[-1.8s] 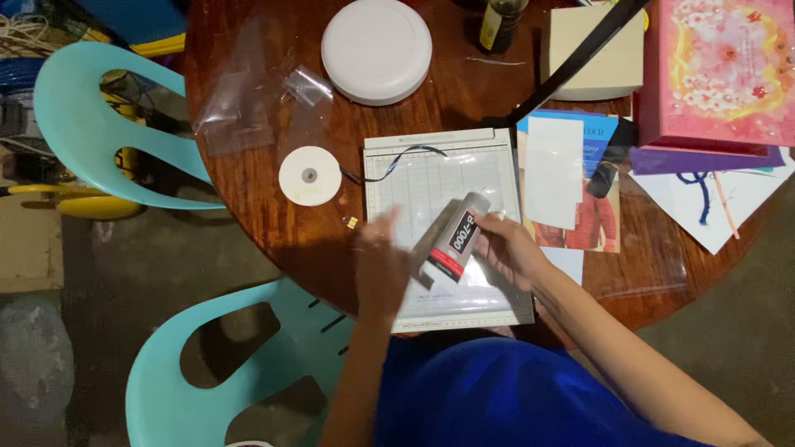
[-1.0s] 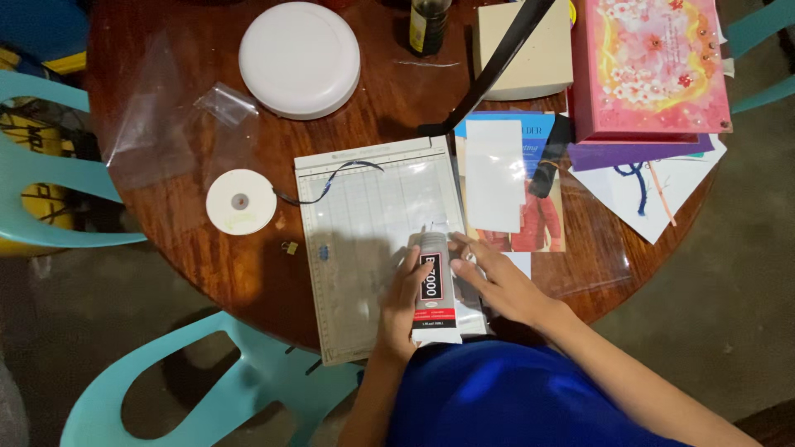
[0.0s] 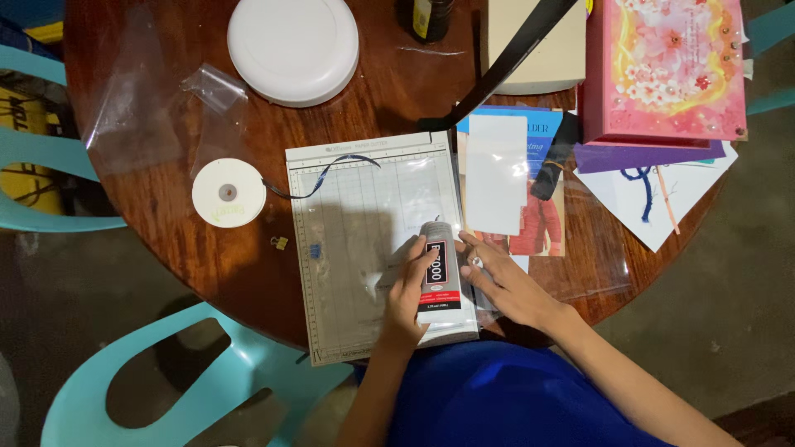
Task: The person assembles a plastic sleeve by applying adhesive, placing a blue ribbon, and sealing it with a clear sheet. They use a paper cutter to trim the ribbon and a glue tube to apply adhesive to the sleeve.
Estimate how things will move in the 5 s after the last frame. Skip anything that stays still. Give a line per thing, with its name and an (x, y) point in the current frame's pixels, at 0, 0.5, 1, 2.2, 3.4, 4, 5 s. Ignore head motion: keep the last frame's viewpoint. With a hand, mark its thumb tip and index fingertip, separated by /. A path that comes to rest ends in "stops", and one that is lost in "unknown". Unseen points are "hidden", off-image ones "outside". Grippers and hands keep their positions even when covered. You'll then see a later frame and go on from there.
B-7000 glue tube: (439, 269) (430, 270) (420, 272) (402, 271) (374, 274) (373, 275) (353, 275)
left hand: (446, 287)/(433, 250) (437, 287)/(426, 252) (424, 292)/(415, 254) (413, 292)/(394, 255) (384, 294)/(366, 258) (384, 289)/(363, 257) (359, 285)/(343, 261)
right hand: (462, 270)/(466, 269) (463, 272)/(455, 253) (461, 271)/(449, 244) (459, 269)/(447, 241) (460, 267)/(448, 239) (457, 267)/(448, 249) (457, 266)/(448, 237)

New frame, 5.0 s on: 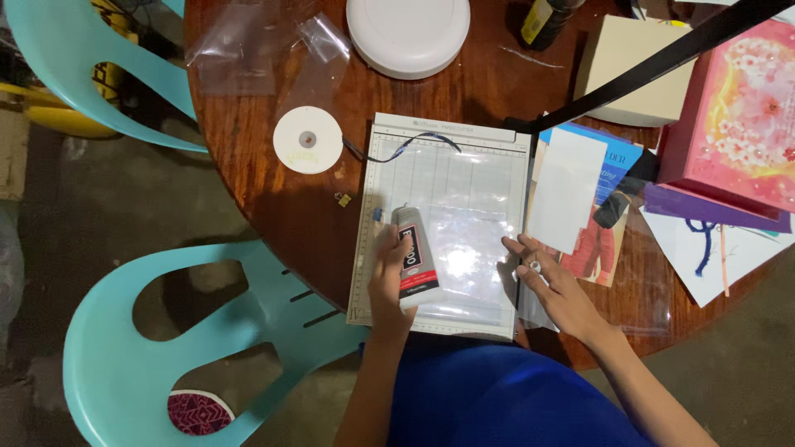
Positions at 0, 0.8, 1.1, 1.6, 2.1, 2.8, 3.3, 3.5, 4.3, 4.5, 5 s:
B-7000 glue tube: (414, 253) (389, 253) (391, 249) (402, 253) (413, 254) (426, 357) outside outside outside outside outside
small white glue cap: (533, 264) (531, 269) (529, 267) (531, 267) (535, 266) (547, 325) outside outside outside outside (679, 446)
left hand: (417, 264)/(408, 237) (415, 259)/(391, 230) (415, 260)/(393, 229) (420, 266)/(401, 234) (426, 265)/(408, 233) (365, 289)/(385, 266) (466, 344)/(473, 317) (479, 352)/(490, 323) (502, 352)/(509, 321) (503, 353)/(503, 320) (521, 380)/(500, 338)
right hand: (518, 269)/(512, 240) (522, 268)/(512, 245) (521, 267)/(511, 243) (522, 266)/(511, 242) (522, 266)/(510, 244) (522, 292)/(503, 284) (610, 370)/(577, 354) (630, 372)/(587, 353) (644, 371)/(604, 353) (634, 361)/(600, 344) (595, 342)/(572, 355)

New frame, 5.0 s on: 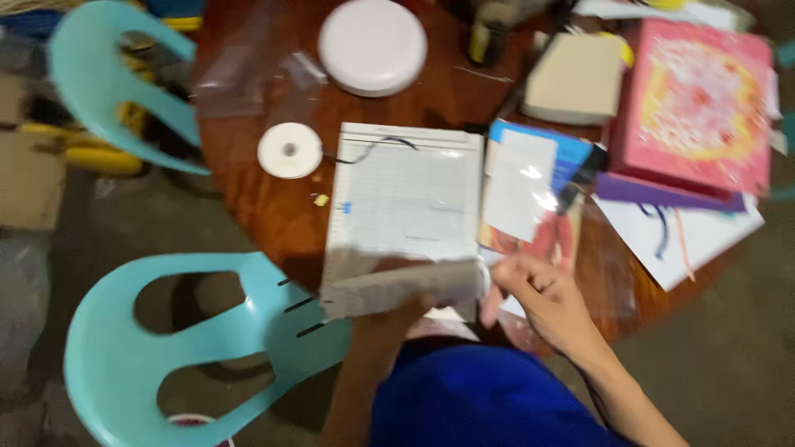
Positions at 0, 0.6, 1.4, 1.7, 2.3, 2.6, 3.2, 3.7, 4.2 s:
B-7000 glue tube: (404, 288) (259, 262) (346, 124) (379, 57) (376, 68) stops
small white glue cap: (496, 272) (337, 244) (410, 142) (425, 55) (421, 64) stops
dark blue ribbon: (373, 145) (373, 145) (373, 145) (378, 142) (389, 135) (371, 127) (390, 144) (385, 114) (387, 96)
white ribbon spool: (289, 150) (289, 150) (289, 150) (289, 150) (289, 150) (289, 150) (289, 150) (289, 150) (309, 161)
left hand: (431, 296)/(422, 269) (342, 276)/(337, 258) (380, 145)/(390, 147) (402, 75)/(412, 79) (365, 126)/(374, 123) (359, 159)/(358, 136) (344, 155)/(344, 166) (307, 157)/(306, 150) (316, 181)/(316, 155)
right hand: (504, 270)/(492, 292) (375, 249)/(376, 273) (442, 157)/(453, 198) (459, 139)/(460, 137) (441, 143)/(447, 142) (413, 125)/(415, 122) (456, 139)/(456, 140) (495, 95)/(497, 94) (485, 86)/(490, 82)

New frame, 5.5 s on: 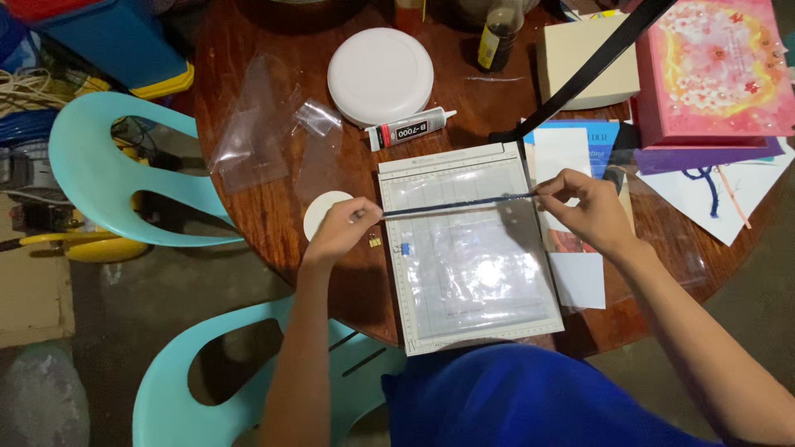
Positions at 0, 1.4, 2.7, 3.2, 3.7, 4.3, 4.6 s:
dark blue ribbon: (457, 205) (455, 202) (461, 228) stops
left hand: (379, 212)/(380, 218) (383, 216)/(382, 222) (398, 235)/(385, 242) stops
right hand: (539, 197)/(540, 196) (534, 204)/(527, 197) (530, 219)/(542, 206) stops

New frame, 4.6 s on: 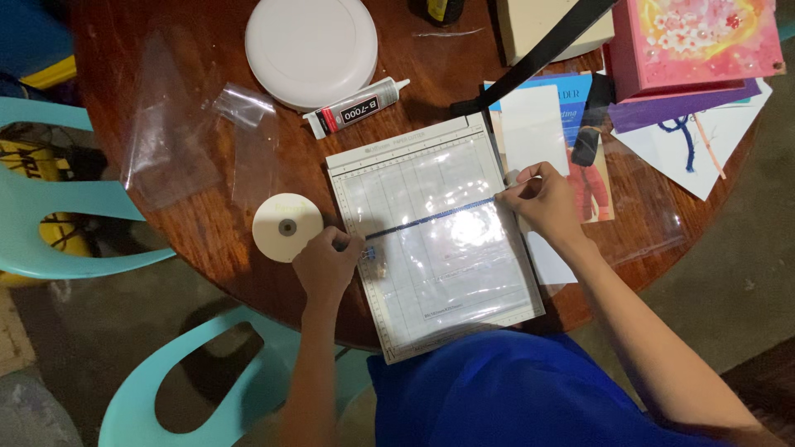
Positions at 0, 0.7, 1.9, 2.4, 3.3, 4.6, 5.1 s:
dark blue ribbon: (430, 219) (427, 218) (429, 219) (430, 218) (434, 216) (443, 241) (443, 241)
left hand: (360, 237)/(349, 247) (359, 238)/(351, 248) (360, 238)/(352, 247) (359, 239)/(351, 248) (361, 234)/(354, 223) (409, 262)/(371, 236) (421, 259)/(383, 238)
right hand: (500, 195)/(521, 181) (499, 194)/(518, 183) (499, 194)/(516, 184) (500, 194)/(517, 185) (499, 196)/(521, 185) (421, 265)/(412, 223) (478, 250)/(481, 205)

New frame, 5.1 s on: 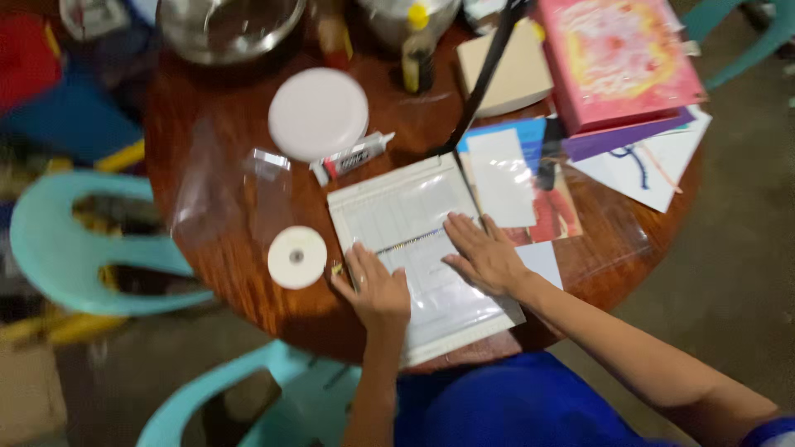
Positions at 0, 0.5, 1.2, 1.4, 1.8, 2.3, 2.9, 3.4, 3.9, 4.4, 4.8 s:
small metal scissors: hidden hidden hidden hidden hidden hidden hidden hidden (466, 304) (443, 352) (445, 380)
left hand: (401, 271)/(366, 252) (479, 264)/(439, 227) (506, 234)/(503, 236) (497, 251)/(483, 255) (444, 208)/(448, 203) (294, 308)/(299, 311) (309, 298)/(319, 301) (343, 319)/(353, 322) (436, 303)/(450, 310) (419, 339)/(433, 348) (432, 375)/(441, 366)
right hand: (448, 260)/(449, 222) (528, 263)/(541, 226) (565, 312)/(560, 302) (564, 330)/(560, 321) (607, 324)/(601, 312) (508, 323)/(501, 319) (681, 179)/(695, 151) (760, 284)/(785, 271) (494, 295)/(477, 282) (431, 339)/(405, 337) (425, 377)/(394, 379)

